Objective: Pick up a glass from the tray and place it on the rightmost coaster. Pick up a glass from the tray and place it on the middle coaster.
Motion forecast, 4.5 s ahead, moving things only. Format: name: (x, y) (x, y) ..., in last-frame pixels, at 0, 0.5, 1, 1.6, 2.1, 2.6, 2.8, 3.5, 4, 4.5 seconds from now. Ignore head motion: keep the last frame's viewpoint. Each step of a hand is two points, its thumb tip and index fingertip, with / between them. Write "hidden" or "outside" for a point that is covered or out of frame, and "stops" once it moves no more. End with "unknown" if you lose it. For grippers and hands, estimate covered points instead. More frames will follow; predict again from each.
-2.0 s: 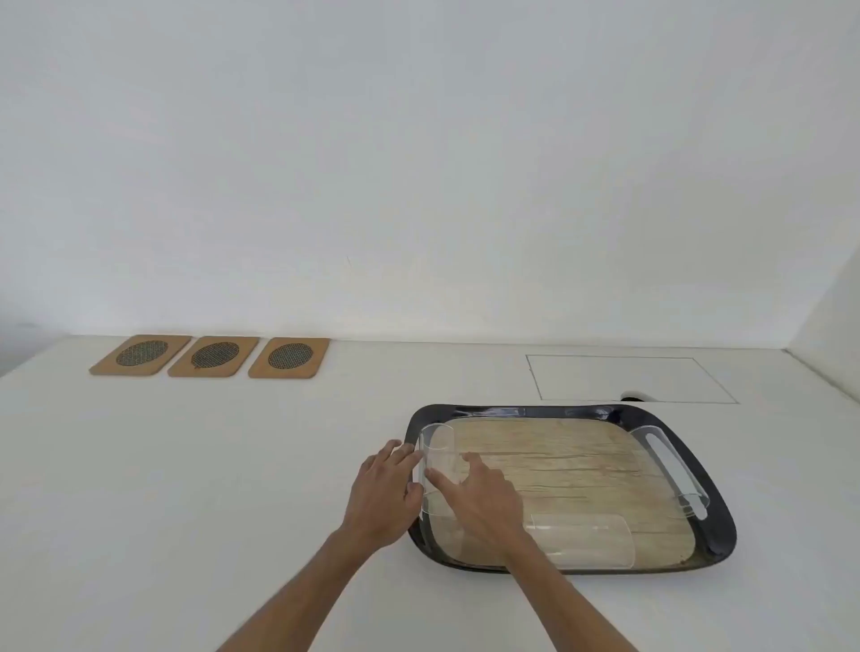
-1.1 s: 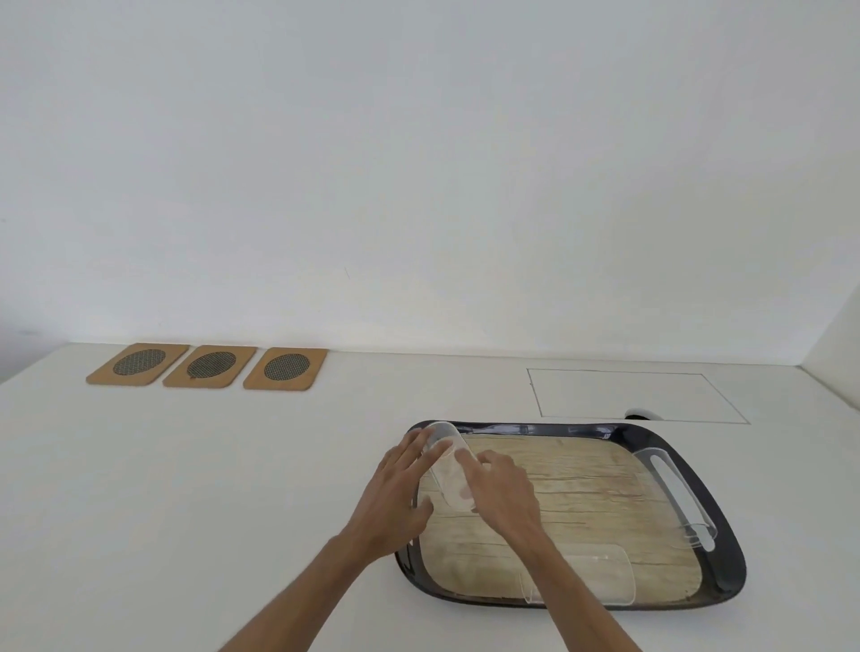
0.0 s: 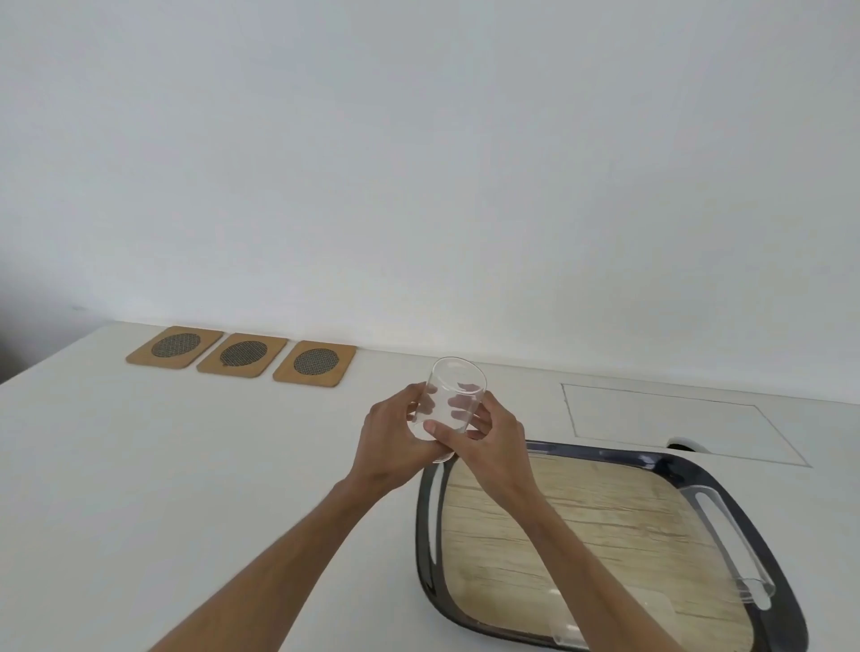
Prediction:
clear drinking glass: (450, 401) (364, 387) (323, 348) (314, 339) stops
clear drinking glass: (615, 620) (615, 620) (615, 620) (615, 620) (615, 620) (615, 620) (615, 620) (615, 620) (624, 621) (623, 589)
left hand: (457, 440)/(437, 402) (331, 439)/(318, 407) (264, 435)/(263, 403) (265, 433)/(263, 401) (266, 434)/(263, 401) (263, 432)/(262, 406) (279, 448)/(267, 426) (460, 539)/(446, 506) outside/(584, 557) (625, 643)/(583, 552)
right hand: (425, 430)/(452, 394) (336, 398)/(373, 371) (301, 360)/(332, 340) (293, 348)/(323, 330) (294, 349)/(321, 333) (312, 346)/(333, 358) (339, 380)/(351, 388) (564, 526)/(571, 512) (643, 638)/(630, 584) (629, 617)/(621, 532)

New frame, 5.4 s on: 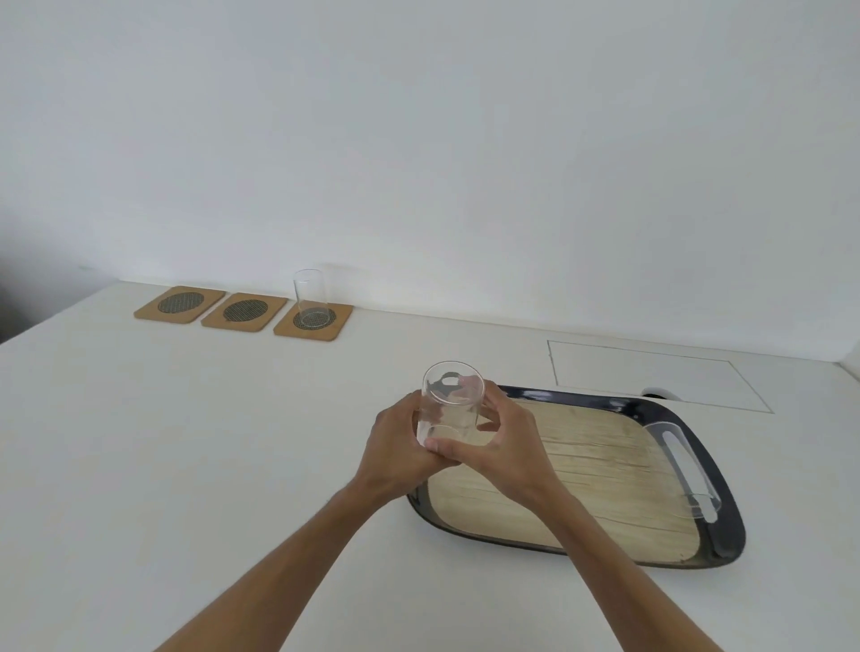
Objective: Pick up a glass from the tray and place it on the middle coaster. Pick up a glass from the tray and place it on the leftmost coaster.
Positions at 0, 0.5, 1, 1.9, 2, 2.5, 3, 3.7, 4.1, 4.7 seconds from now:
clear drinking glass: (449, 405) (318, 359) (255, 326) (239, 284) stops
left hand: (466, 454)/(449, 409) (315, 406)/(307, 357) (199, 395)/(201, 373) (190, 372)/(188, 347) (189, 371)/(188, 347) (188, 370)/(185, 344) (190, 371)/(188, 348) (238, 401)/(232, 393) (356, 427)/(350, 417) (491, 472)/(493, 458)
right hand: (426, 443)/(448, 388) (284, 383)/(321, 349) (233, 344)/(263, 320) (220, 292)/(248, 277) (220, 290)/(248, 276) (220, 294)/(253, 278) (229, 280)/(241, 279) (331, 347)/(337, 355) (457, 410)/(462, 416) (660, 472)/(703, 453)

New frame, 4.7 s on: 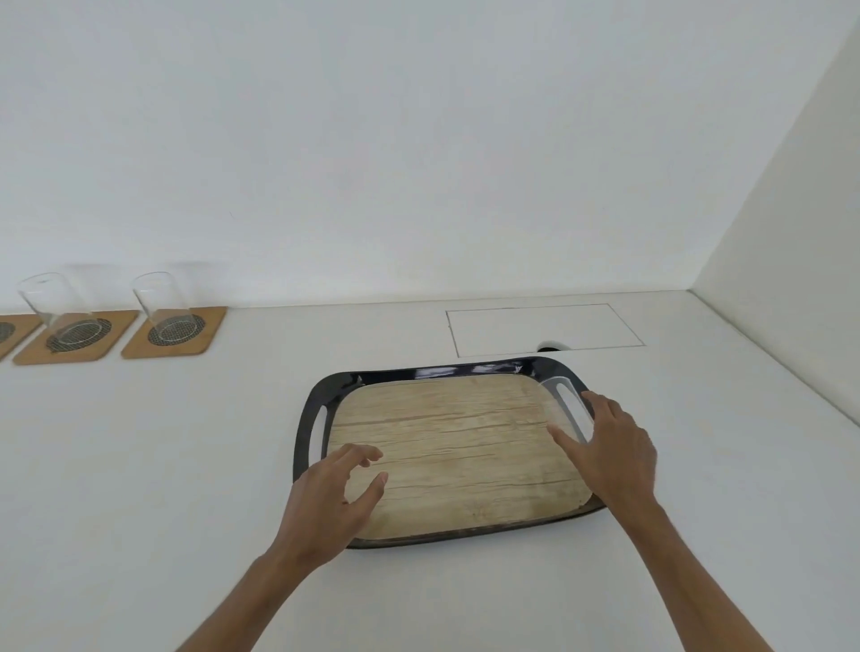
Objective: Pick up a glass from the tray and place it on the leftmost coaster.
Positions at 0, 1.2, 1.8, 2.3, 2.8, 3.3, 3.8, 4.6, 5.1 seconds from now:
clear drinking glass: (567, 411) (527, 411) (471, 390) (404, 378) (244, 360) (40, 365) outside outside outside
left hand: (384, 475)/(384, 459) (505, 454)/(488, 378) (483, 454)/(464, 395) (433, 439)/(412, 377) (259, 417)/(244, 345) (56, 423)/(59, 373) outside outside outside
right hand: (551, 429)/(586, 401) (512, 422)/(556, 381) (451, 415)/(471, 361) (378, 419)/(407, 364) (202, 405)/(241, 340) outside/(26, 348) outside outside outside

